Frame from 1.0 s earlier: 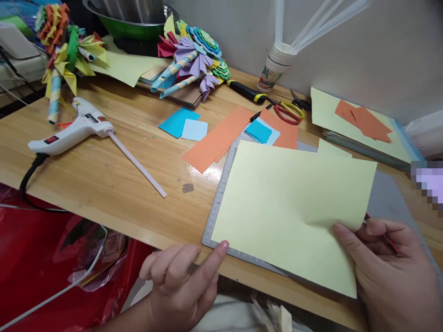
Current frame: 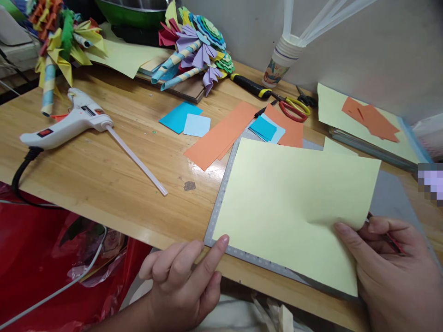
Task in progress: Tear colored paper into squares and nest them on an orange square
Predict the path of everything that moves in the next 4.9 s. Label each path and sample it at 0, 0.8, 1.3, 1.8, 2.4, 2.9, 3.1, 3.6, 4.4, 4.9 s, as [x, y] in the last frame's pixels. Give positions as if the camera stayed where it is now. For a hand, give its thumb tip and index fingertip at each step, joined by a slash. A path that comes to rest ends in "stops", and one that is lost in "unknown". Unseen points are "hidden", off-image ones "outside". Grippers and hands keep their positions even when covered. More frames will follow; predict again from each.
large pale yellow paper sheet: [294, 208] [291, 208] [287, 208] [276, 203] [277, 216] [270, 208] [269, 208] [269, 209] [268, 211] [269, 213]
red and black pencil: [391, 241] [387, 238] [378, 228] [436, 253] [254, 168] [254, 171] stops
left hand: [212, 263]/[223, 242] [211, 266]/[223, 243] [212, 265]/[222, 240] [212, 266]/[223, 244] [233, 253]/[228, 244] [228, 237]/[233, 223] stops
right hand: [333, 225]/[368, 232] [330, 224]/[363, 232] [327, 222]/[358, 227] [397, 232]/[389, 232] [236, 171]/[241, 173] [237, 176]/[243, 177] stops

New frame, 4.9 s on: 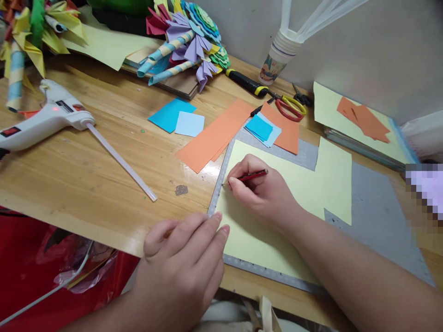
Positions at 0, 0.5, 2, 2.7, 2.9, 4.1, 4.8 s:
large pale yellow paper sheet: [265, 219] [274, 203] [280, 205] [281, 206] [290, 212] [291, 209] [282, 206]
red and black pencil: [248, 177] [305, 216] [304, 277] [343, 287] [428, 313] hidden [371, 202]
left hand: [221, 246]/[229, 232] [245, 241]/[231, 240] [257, 259]/[272, 262] [252, 255]/[271, 263] [235, 250]/[257, 242] [279, 285]/[291, 242] [290, 262]/[291, 221]
right hand: [231, 181]/[237, 184] [304, 207]/[302, 220] [286, 270]/[293, 287] [317, 275]/[318, 284] [403, 293]/[396, 283] [439, 223]/[419, 187] [397, 237]/[369, 208]

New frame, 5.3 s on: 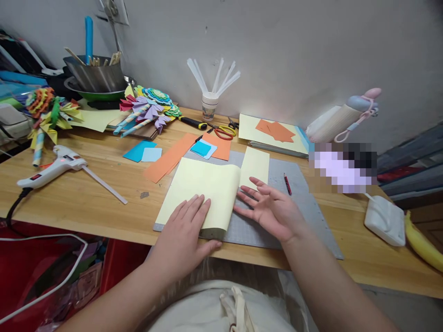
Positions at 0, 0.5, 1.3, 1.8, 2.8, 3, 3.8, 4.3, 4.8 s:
large pale yellow paper sheet: [201, 192] [207, 193] [215, 194] [224, 193] [213, 187] [216, 189] [215, 189] [215, 187] [215, 185]
left hand: [216, 239]/[210, 202] [194, 223]/[208, 205] [187, 217]/[180, 189] [210, 199]/[209, 201] [226, 222]/[244, 212] [234, 230]/[247, 215] [237, 234]/[246, 222] [246, 228]/[251, 219] [240, 215]/[252, 205]
right hand: [256, 189]/[253, 179] [254, 192]/[256, 179] [257, 231]/[233, 210] [250, 201]/[249, 206] [245, 194]/[248, 199] [246, 193]/[250, 197] [248, 194]/[249, 195] [247, 193]/[249, 194] [251, 189]/[251, 188]

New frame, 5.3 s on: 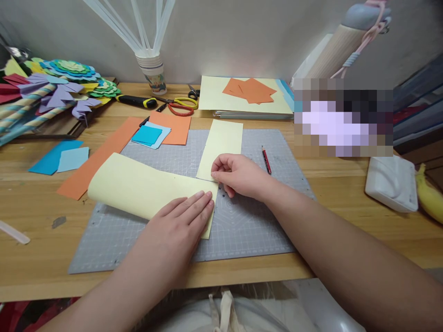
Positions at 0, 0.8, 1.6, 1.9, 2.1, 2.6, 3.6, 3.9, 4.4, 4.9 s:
left hand: [196, 225]/[216, 207] [195, 225]/[216, 206] [197, 225]/[217, 206] [190, 241]/[207, 230] [184, 257]/[203, 241] [189, 265]/[204, 244] [191, 264]/[207, 244] stops
right hand: [216, 179]/[215, 177] [215, 179]/[214, 178] [213, 187]/[218, 188] [211, 187]/[216, 189] [212, 187]/[216, 189] [212, 187]/[216, 190] [214, 179]/[216, 184] [215, 177]/[214, 185] [202, 180]/[194, 175] [208, 186]/[213, 190]

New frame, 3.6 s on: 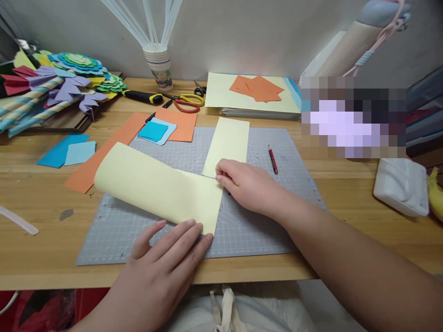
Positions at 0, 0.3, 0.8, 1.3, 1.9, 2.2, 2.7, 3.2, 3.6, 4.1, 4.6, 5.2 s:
right hand: [220, 176]/[222, 182] [221, 175]/[220, 182] [208, 177]/[200, 172] [213, 183]/[219, 187] stops

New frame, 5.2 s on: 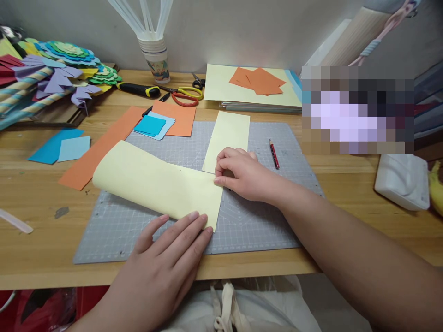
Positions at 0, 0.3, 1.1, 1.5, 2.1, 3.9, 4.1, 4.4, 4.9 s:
large pale yellow paper sheet: [160, 184] [160, 184] [160, 183] [155, 178] [155, 176] [161, 196] [165, 193] [159, 194] [193, 218]
left hand: [199, 255]/[215, 233] [200, 253]/[214, 231] [204, 254]/[217, 237] [211, 242]/[217, 234] [209, 242]/[215, 234] [83, 224]/[88, 224] [77, 215]/[88, 211] [118, 209]/[118, 182] [128, 263]/[139, 235]
right hand: [216, 179]/[221, 182] [216, 180]/[220, 182] [216, 180]/[220, 182] [215, 181]/[219, 181] [227, 222]/[210, 206] [216, 215]/[211, 197] [216, 215]/[211, 201] [187, 252]/[187, 216] [233, 255]/[219, 227]

